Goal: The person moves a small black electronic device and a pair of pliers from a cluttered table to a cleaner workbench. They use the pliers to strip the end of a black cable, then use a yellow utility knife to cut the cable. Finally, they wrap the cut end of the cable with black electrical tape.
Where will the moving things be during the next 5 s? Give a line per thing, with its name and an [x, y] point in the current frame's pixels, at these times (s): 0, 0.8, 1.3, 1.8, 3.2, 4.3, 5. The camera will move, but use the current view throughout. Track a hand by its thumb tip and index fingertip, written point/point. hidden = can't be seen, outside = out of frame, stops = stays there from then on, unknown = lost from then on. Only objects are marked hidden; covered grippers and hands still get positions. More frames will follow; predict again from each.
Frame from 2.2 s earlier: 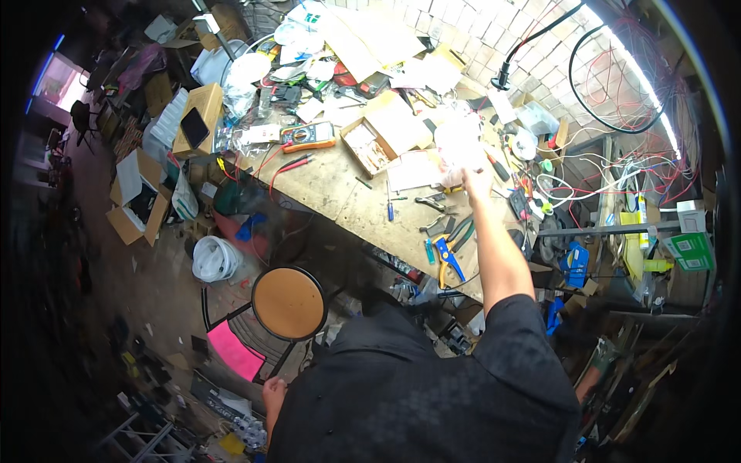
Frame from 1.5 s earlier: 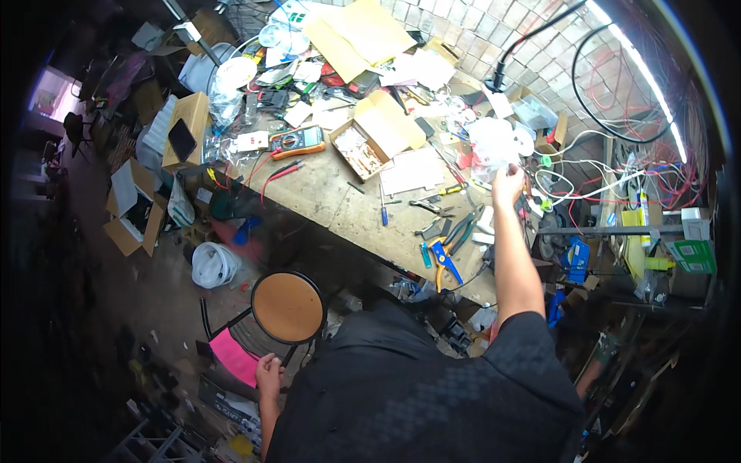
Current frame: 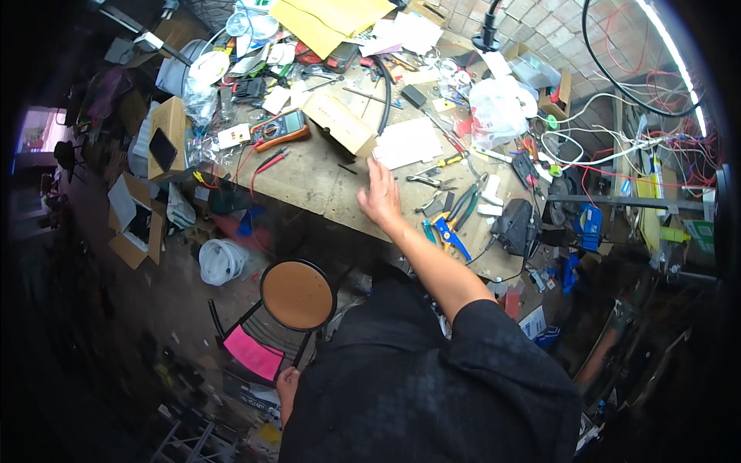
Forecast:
green-handled pliers: [467, 203] [467, 203] [469, 196] [472, 193] hidden [282, 422] outside
left hand: [294, 370]/[291, 366] [293, 351]/[290, 346] [295, 353]/[292, 348] [302, 356]/[300, 352] [367, 405]/[367, 405] [304, 429]/[276, 426] outside
right hand: [364, 191]/[373, 161] [441, 246]/[448, 232] [453, 210]/[462, 212] [462, 205]/[467, 205] [261, 120]/[272, 111] [281, 438]/[275, 436] outside

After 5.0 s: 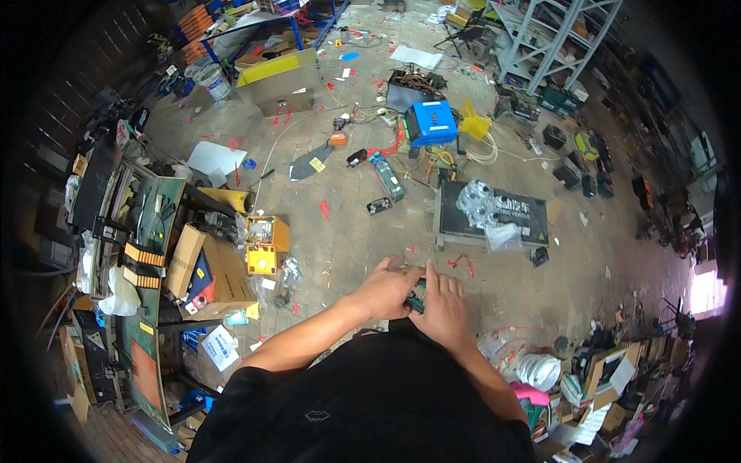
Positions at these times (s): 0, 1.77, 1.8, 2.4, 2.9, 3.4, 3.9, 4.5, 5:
green-handled pliers: [417, 297] [373, 31] [373, 30] [388, 11] [387, 1] outside outside outside outside
small white piece: hidden hidden hidden hidden [333, 6] outside hidden hidden hidden
left hand: [408, 312]/[422, 275] [320, 53]/[318, 55] [318, 56]/[316, 58] [314, 95]/[314, 99] [332, 7]/[331, 10] outside outside outside outside/[294, 1]
right hand: [415, 307]/[431, 264] [368, 32]/[366, 35] [369, 29]/[367, 32] [385, 11]/[383, 14] outside/[386, 4] outside outside outside outside

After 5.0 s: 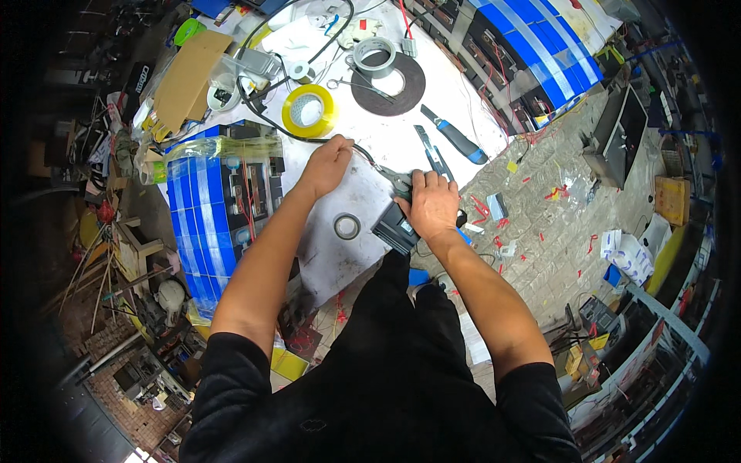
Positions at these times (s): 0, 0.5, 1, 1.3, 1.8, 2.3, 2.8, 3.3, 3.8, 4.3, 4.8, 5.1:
green-handled pliers: [402, 183] [401, 183] [401, 183] [399, 183] [400, 181] [405, 179] [398, 184] [398, 183] [437, 228] [500, 306] [510, 319] [503, 274]
small black electronic device with blue wires: [396, 227] [396, 227] [396, 227] [396, 227] [396, 227] [396, 227] [396, 227] [396, 227] [396, 227] [396, 227] [396, 227] [409, 217]
long black cable: [292, 135] [293, 135] [291, 134] [291, 134] [291, 134] [292, 134] [291, 134] [291, 134] [289, 134] [313, 139] [313, 139] [306, 138]
left hand: [350, 148]/[349, 150] [347, 141]/[348, 149] [347, 140]/[345, 149] [346, 139]/[346, 148] [345, 138]/[346, 146] [345, 137]/[343, 148] [344, 137]/[343, 146] [343, 137]/[344, 146] [338, 126]/[342, 130] [308, 73]/[314, 73] [296, 40]/[277, 43] [397, 179]/[393, 195]
right hand: [401, 201]/[419, 179] [398, 198]/[417, 178] [397, 198]/[416, 179] [399, 199]/[416, 176] [397, 197]/[417, 179] [403, 193]/[424, 181] [394, 199]/[417, 186] [394, 198]/[415, 186] [428, 242]/[452, 227] [489, 308]/[494, 307] [500, 317]/[502, 321] [490, 280]/[510, 271]

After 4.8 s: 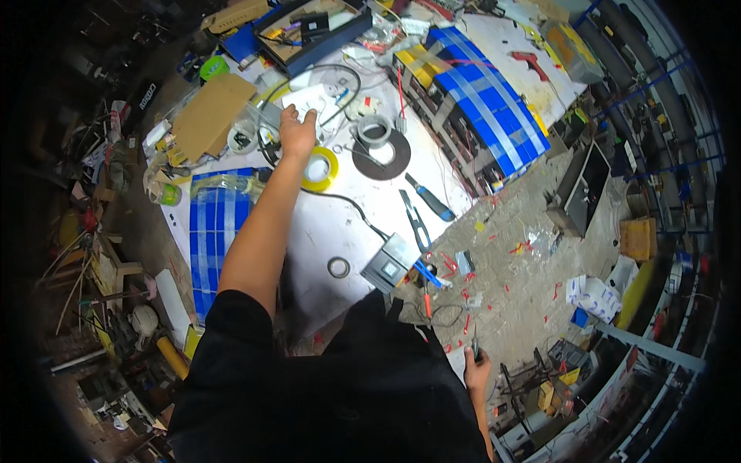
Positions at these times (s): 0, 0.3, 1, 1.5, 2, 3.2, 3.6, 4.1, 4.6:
green-handled pliers: [477, 350] [468, 310] [407, 208] [413, 216] stops
small black electronic device with blue wires: [390, 264] [391, 260] [393, 257] [392, 255] [356, 324] [359, 348] [354, 330] [388, 303] [421, 293]
long black cable: [315, 192] [307, 191] [302, 192] [304, 191] [307, 179] [325, 190] [328, 184] [338, 175] [343, 191]
left hand: [313, 108]/[295, 106] [380, 232]/[375, 245] [379, 235]/[375, 243] [370, 233]/[372, 241] [344, 253]/[353, 251] [328, 276]/[327, 277] [336, 276]/[337, 278] [351, 268]/[352, 277] [374, 276]/[378, 283]
right hand: [468, 348]/[469, 352] [456, 315]/[474, 308] [403, 217]/[424, 192] [416, 263]/[429, 243] [440, 307]/[448, 283] [484, 351]/[484, 350] [499, 338]/[500, 336] [547, 213]/[554, 205] [516, 121]/[525, 114]

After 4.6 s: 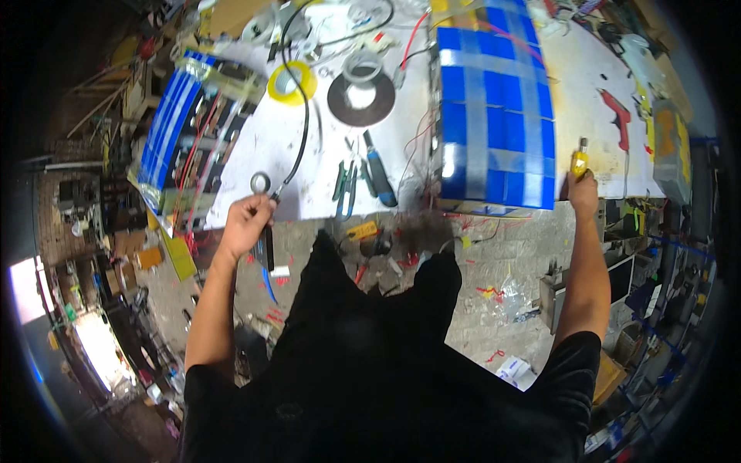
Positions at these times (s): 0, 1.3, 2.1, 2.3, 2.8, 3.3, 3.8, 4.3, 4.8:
small black electronic device with blue wires: [266, 245] [229, 227] [229, 230] [231, 230] [230, 229] [227, 229] [227, 233] [227, 233] [263, 254]
long black cable: [306, 110] [299, 107] [295, 108] [295, 107] [298, 106] [294, 112] [291, 114] [293, 114] [307, 109]
yellow hand tool with metal tip: [579, 163] [303, 226] [300, 223] [300, 224] [307, 221] [289, 227] [291, 230] [290, 231] [287, 225]
left hand: [271, 204]/[273, 213] [287, 222]/[282, 212] [287, 222]/[283, 217] [286, 221]/[283, 217] [278, 218]/[278, 215] [282, 222]/[279, 216] [281, 225]/[278, 219] [280, 223]/[278, 218] [278, 210]/[283, 214]
right hand: [569, 171]/[585, 173] [313, 231]/[339, 229] [312, 233]/[339, 223] [311, 234]/[338, 225] [315, 230]/[344, 224] [303, 236]/[330, 227] [304, 238]/[333, 231] [305, 239]/[333, 230] [303, 234]/[327, 226]

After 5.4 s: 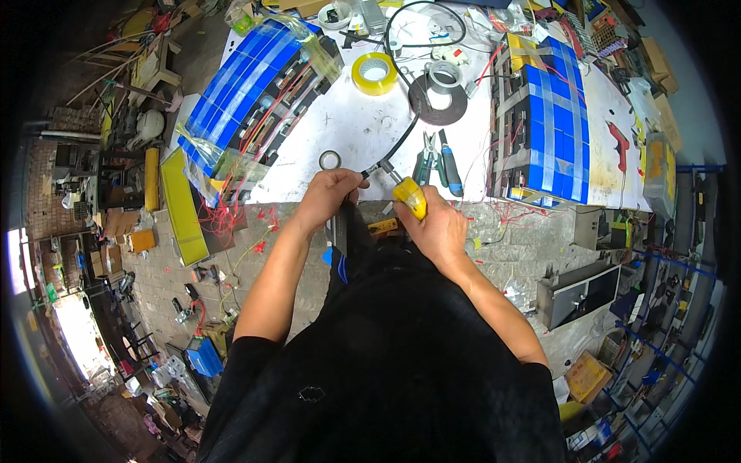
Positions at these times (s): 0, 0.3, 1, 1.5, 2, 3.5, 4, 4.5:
small black electronic device with blue wires: [338, 231] [340, 232] [342, 231] [305, 194] [301, 196] [332, 222] [319, 197] [320, 188]
long black cable: [413, 104] [414, 102] [411, 101] [405, 102] [402, 101] [400, 124] [413, 95] [419, 88]
yellow hand tool with metal tip: [408, 193] [403, 200] [409, 202] [402, 199] [405, 199] [569, 246] [590, 178] hidden
left hand: [358, 178]/[364, 187] [358, 177]/[366, 188] [363, 179]/[367, 188] [370, 194]/[361, 196] [370, 194]/[358, 193] [346, 196]/[338, 204] [365, 178]/[357, 181] [365, 164]/[358, 160]
right hand: [400, 208]/[422, 200] [396, 213]/[418, 207] [402, 215]/[425, 210] [395, 211]/[418, 205] [397, 211]/[421, 205] [560, 243]/[558, 252] [589, 187]/[597, 192] [499, 263]/[499, 257]

